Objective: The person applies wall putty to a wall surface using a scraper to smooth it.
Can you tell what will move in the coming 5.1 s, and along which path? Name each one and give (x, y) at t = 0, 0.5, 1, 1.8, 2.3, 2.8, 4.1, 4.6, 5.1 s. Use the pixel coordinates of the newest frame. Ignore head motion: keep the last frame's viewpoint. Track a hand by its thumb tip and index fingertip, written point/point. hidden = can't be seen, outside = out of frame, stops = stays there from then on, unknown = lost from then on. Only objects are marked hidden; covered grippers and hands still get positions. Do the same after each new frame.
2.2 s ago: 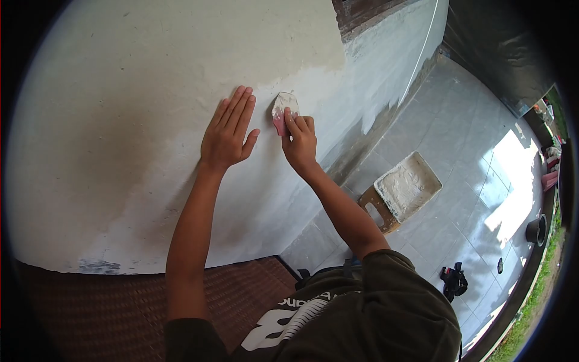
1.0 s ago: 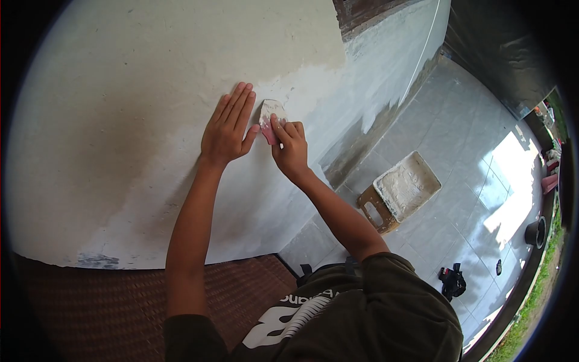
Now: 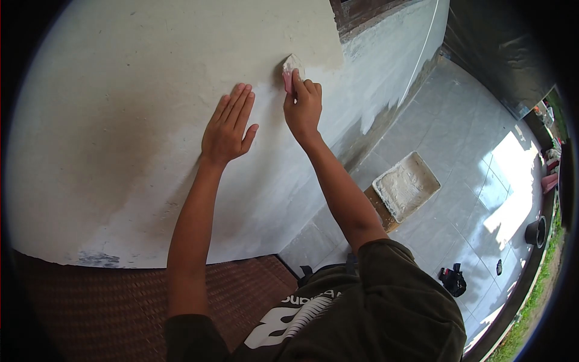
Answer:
pink putty scraper: (290, 72) (302, 83) (287, 106) (291, 72) (315, 129) (382, 187) (396, 186) (386, 182) (387, 183)
left hand: (254, 122)/(251, 92) (254, 121)/(250, 92) (255, 122)/(251, 92) (255, 121)/(251, 92) (257, 124)/(251, 95) (320, 177)/(319, 151) (376, 182)/(375, 174) (371, 186)/(369, 179) (369, 191)/(368, 185)
right hand: (292, 91)/(295, 70) (296, 99)/(300, 74) (288, 120)/(286, 96) (293, 92)/(295, 69) (316, 136)/(311, 133) (387, 190)/(384, 182) (398, 188)/(401, 187) (390, 183)/(392, 182) (391, 182)/(392, 180)

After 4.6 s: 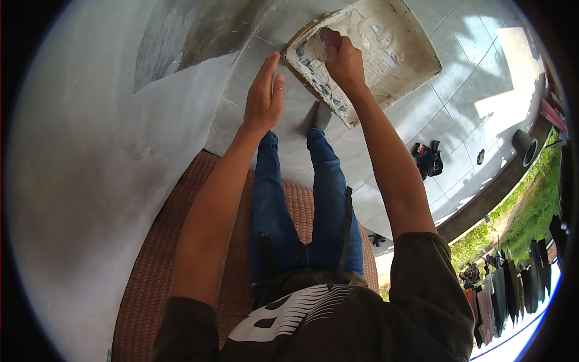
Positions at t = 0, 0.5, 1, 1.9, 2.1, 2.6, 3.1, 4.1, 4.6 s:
pink putty scraper: (324, 44) (326, 44) (318, 55) (221, 235) (181, 345) hidden hidden hidden hidden
left hand: (281, 75)/(277, 54) (279, 86)/(276, 65) (276, 94)/(274, 73) (121, 300)/(76, 279) (111, 347)/(74, 338) unknown
right hand: (332, 48)/(337, 45) (334, 45)/(337, 38) (324, 55)/(327, 46) (241, 254)/(210, 208) (200, 357)/(165, 337) unknown

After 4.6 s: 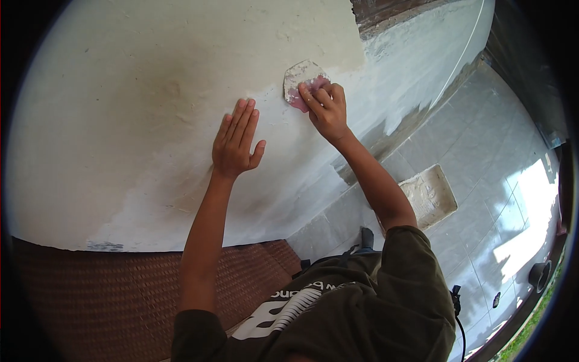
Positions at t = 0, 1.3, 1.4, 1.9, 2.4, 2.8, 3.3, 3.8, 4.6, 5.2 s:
pink putty scraper: (305, 84) (297, 81) (288, 93) (298, 82) (296, 109) (264, 130) (283, 98) (306, 75) (276, 116) (270, 120)
left hand: (260, 137)/(255, 108) (246, 143)/(239, 109) (236, 141)/(229, 108) (237, 139)/(233, 108) stops
right hand: (312, 101)/(299, 85) (300, 97)/(297, 75) (288, 113)/(287, 91) (296, 99)/(299, 77) (297, 122)/(299, 98) (261, 151)/(265, 126) (279, 116)/(285, 94) (301, 96)/(310, 73) (278, 132)/(281, 109) (272, 139)/(272, 117)

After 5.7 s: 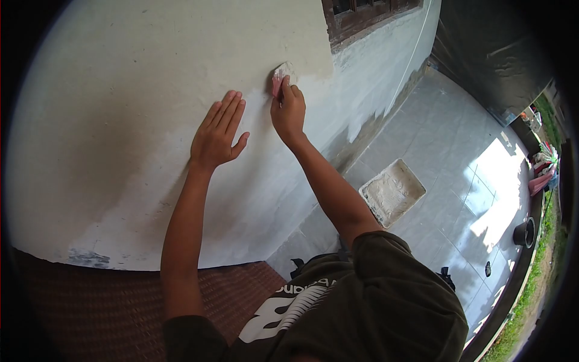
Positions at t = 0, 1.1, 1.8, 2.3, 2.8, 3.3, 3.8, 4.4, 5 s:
pink putty scraper: (282, 81) (310, 143) (336, 157) (324, 96) (295, 89) (317, 90) (282, 102) (282, 115) (281, 117)
left hand: (243, 129)/(241, 99) (255, 149)/(246, 117) unknown
right hand: (279, 97)/(287, 75) (316, 147)/(310, 143) (333, 166)/(329, 160) (322, 107)/(325, 89) (286, 106)/(297, 86) (314, 102)/(312, 94) (277, 119)/(285, 100) (281, 129)/(290, 110) (278, 134)/(284, 112)

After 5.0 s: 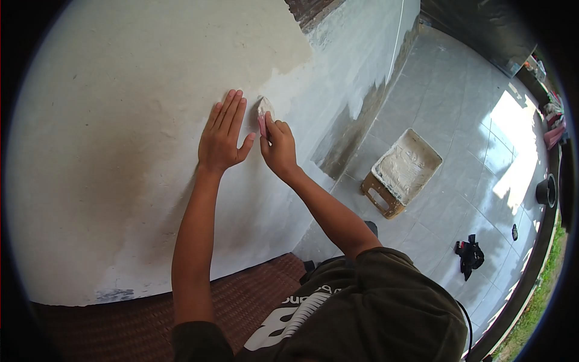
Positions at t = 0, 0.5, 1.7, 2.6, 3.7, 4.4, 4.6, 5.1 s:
pink putty scraper: (264, 117) (267, 92) (273, 94) (281, 109) (300, 136) (401, 182) (411, 178) (422, 166)
right hand: (266, 136)/(265, 112) (265, 110)/(269, 88) (271, 114)/(276, 91) (281, 124)/(282, 100) (303, 140)/(298, 139) (405, 185)/(402, 176) (415, 181)/(412, 174) (426, 167)/(425, 165)

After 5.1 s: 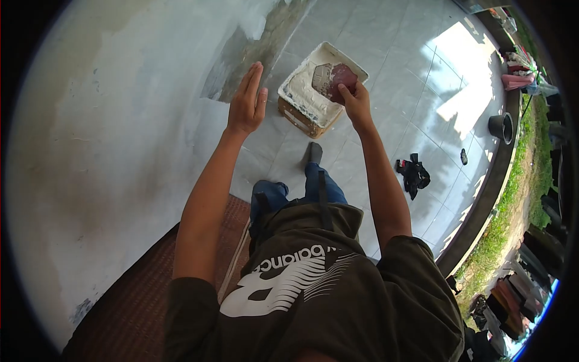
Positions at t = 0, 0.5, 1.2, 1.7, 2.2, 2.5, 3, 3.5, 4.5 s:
pink putty scraper: (334, 82) (339, 101) (304, 88) (301, 87) (303, 88) (301, 92) (297, 90) (254, 81) (161, 110)
left hand: (264, 88)/(260, 65) (281, 101)/(279, 83) (280, 109)/(277, 96) (276, 115)/(273, 102) (278, 118)/(275, 106) (278, 119)/(275, 107) (265, 117)/(260, 104) (202, 111)/(190, 92) (89, 176)/(65, 151)
right hand: (339, 84)/(339, 82) (341, 102)/(346, 99) (308, 90)/(309, 86) (305, 87)/(306, 82) (304, 88)/(306, 84) (302, 92)/(303, 88) (299, 88)/(296, 89) (259, 78)/(250, 73) (165, 125)/(153, 110)

